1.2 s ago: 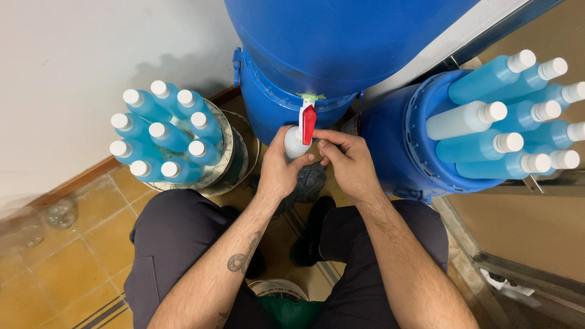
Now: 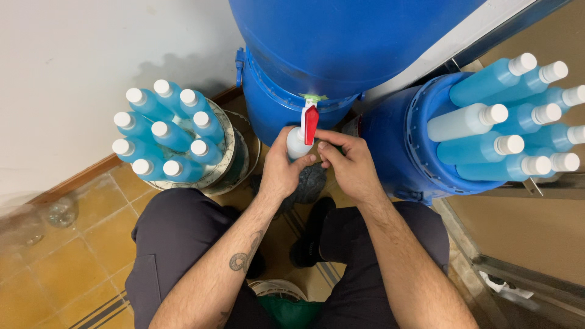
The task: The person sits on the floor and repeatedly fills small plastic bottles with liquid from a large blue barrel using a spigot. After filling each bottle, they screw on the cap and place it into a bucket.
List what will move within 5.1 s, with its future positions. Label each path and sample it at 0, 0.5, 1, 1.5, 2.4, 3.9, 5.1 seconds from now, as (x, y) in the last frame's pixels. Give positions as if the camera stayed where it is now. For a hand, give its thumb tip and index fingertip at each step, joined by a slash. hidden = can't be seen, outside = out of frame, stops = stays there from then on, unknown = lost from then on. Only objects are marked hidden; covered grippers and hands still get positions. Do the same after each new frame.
green bottle cap: hidden (336, 149) (334, 151) (334, 151) (333, 151) (332, 126) (327, 144)
right hand: (319, 145)/(312, 132) (316, 145)/(309, 131) (311, 148)/(308, 129) (312, 149)/(309, 129) (311, 148)/(307, 128) (306, 140)/(298, 104) (304, 123)/(327, 110)

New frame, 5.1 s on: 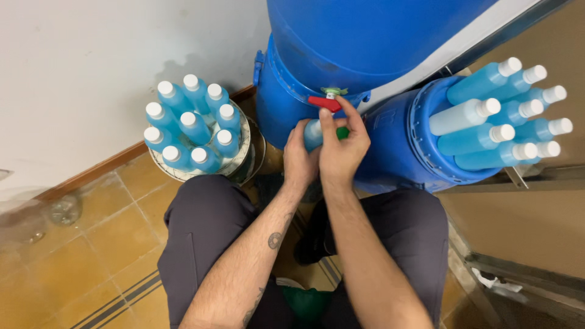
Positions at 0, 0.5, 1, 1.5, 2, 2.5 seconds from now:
small translucent plastic bottle: (313, 135) (329, 171) (316, 204) (313, 222) (312, 223) (321, 229)
green bottle cap: (343, 133) (346, 170) (331, 207) (331, 224) (319, 218) (337, 232)
left hand: (324, 142)/(314, 121) (342, 182)/(336, 156) (335, 217)/(326, 188) (330, 236)/(323, 206) (327, 237)/(319, 207) (332, 241)/(330, 217)
right hand: (322, 113)/(343, 101) (342, 169)/(337, 149) (328, 211)/(322, 194) (320, 233)/(329, 222) (336, 238)/(331, 226) (329, 240)/(349, 242)

